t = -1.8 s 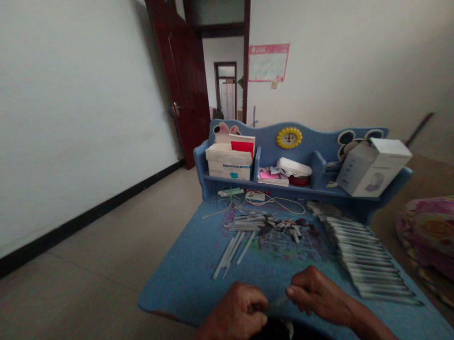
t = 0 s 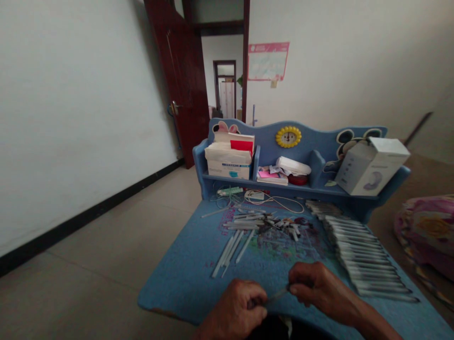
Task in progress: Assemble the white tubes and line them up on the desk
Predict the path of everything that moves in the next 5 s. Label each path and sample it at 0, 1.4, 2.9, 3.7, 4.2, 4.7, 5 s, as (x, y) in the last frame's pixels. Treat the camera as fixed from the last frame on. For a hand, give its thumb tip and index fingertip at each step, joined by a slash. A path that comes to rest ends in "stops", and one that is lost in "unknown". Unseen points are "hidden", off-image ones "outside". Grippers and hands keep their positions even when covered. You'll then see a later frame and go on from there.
translucent white pen tube: (274, 297) (254, 257) (252, 257) (251, 255) (245, 255) (250, 261) (247, 261)
left hand: (260, 318)/(266, 323) (256, 269)/(252, 274) (256, 261)/(259, 261) (257, 263)/(259, 261) (247, 252)/(249, 256) (257, 259)/(253, 261) (257, 260)/(252, 264)
right hand: (287, 288)/(293, 296) (290, 242)/(292, 254) (271, 222)/(272, 223) (269, 238)/(269, 240) (268, 286)/(272, 287) (271, 278)/(272, 285) (271, 276)/(271, 282)

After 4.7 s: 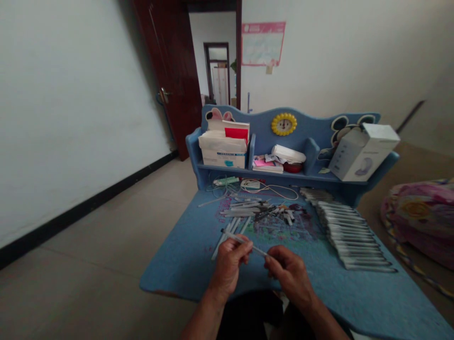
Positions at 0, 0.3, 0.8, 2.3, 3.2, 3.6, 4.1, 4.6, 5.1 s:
translucent white pen tube: (245, 244) (243, 244) (246, 238) (343, 226) (347, 218) hidden hidden hidden hidden
left hand: (253, 242)/(249, 243) (252, 242)/(248, 246) (257, 240)/(252, 243) (269, 257)/(262, 267) (262, 254)/(258, 267) (261, 255)/(257, 268) stops
right hand: (266, 258)/(266, 264) (266, 256)/(266, 262) (268, 252)/(267, 260) (363, 221)/(364, 224) (350, 214)/(352, 216) (297, 221)/(297, 223) (288, 221)/(286, 221) (283, 217)/(280, 215) (279, 213)/(275, 212)

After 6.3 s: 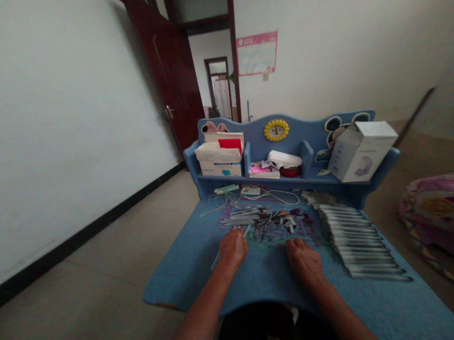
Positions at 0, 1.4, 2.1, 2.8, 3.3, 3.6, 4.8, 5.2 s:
translucent white pen tube: (243, 237) (238, 264) (246, 268) (247, 270) (247, 261) stops
left hand: (243, 240)/(244, 238) (239, 263)/(237, 262) (248, 270)/(245, 268) (248, 271)/(246, 270) (247, 266)/(250, 263) (248, 265)/(249, 264) (248, 266)/(250, 266) (251, 267)/(254, 265)

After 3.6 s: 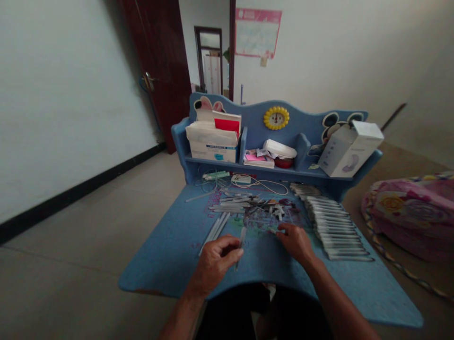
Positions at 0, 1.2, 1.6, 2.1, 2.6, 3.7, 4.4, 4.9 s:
translucent white pen tube: (240, 247) (239, 248) (241, 250) (242, 256) (244, 256) (250, 256) (253, 261) (257, 269)
small black end cap: hidden hidden (266, 226) (248, 251) (252, 257) (264, 237) (268, 247) (273, 255)
left hand: (242, 251)/(242, 250) (242, 252)/(243, 252) (245, 253)/(247, 251) (246, 252)/(245, 249) (247, 256)/(247, 251) (253, 264)/(254, 264) (253, 272)/(255, 272) (255, 280)/(258, 279)
right hand: (279, 232)/(277, 230) (279, 218)/(279, 219) (265, 226)/(264, 227) (249, 254)/(247, 253) (252, 263)/(244, 265) (264, 242)/(266, 238) (267, 252)/(271, 249) (275, 260)/(273, 262)

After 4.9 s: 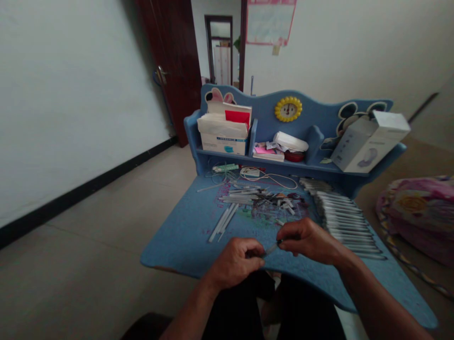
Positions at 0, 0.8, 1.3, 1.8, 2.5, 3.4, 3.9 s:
translucent white pen tube: (263, 254) (263, 253) (263, 251) (263, 248) (263, 248) (258, 240) (253, 233)
left hand: (261, 264)/(264, 263) (259, 262)/(263, 264) (259, 261)/(262, 262) (257, 260)/(261, 262) (259, 257)/(262, 260) (255, 244)/(260, 247) (255, 238)/(252, 243)
right hand: (281, 248)/(279, 249) (278, 242)/(278, 246) (276, 243)/(277, 244) (274, 235)/(280, 250) (276, 235)/(281, 248) (272, 231)/(277, 242) (287, 216)/(286, 224)

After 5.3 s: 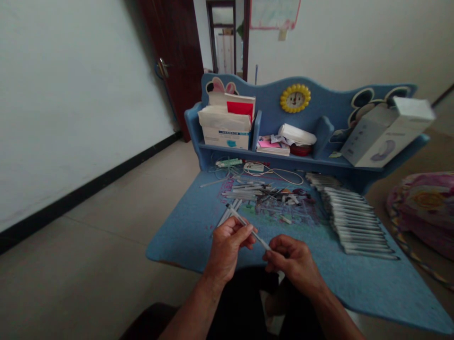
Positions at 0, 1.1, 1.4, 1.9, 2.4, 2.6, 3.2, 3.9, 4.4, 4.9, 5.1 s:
translucent white pen tube: (248, 228) (247, 231) (248, 231) (247, 228) (273, 252) (286, 249) (352, 219) (348, 224) hidden hidden hidden
left hand: (253, 226)/(250, 227) (254, 230)/(253, 234) (257, 231)/(254, 235) (256, 229)/(254, 234) (278, 266)/(277, 276) (277, 263)/(270, 271) (260, 232)/(258, 238) (258, 234)/(257, 242) (257, 238)/(257, 245) (240, 223)/(240, 226) (225, 219)/(226, 220)
right hand: (264, 253)/(270, 256) (269, 248)/(269, 252) (270, 249)/(270, 255) (263, 249)/(264, 256) (275, 250)/(275, 251) (290, 241)/(292, 244) (375, 213)/(380, 216) (363, 217)/(373, 218) (352, 219)/(355, 216) (293, 227)/(291, 227) (288, 229)/(286, 229)

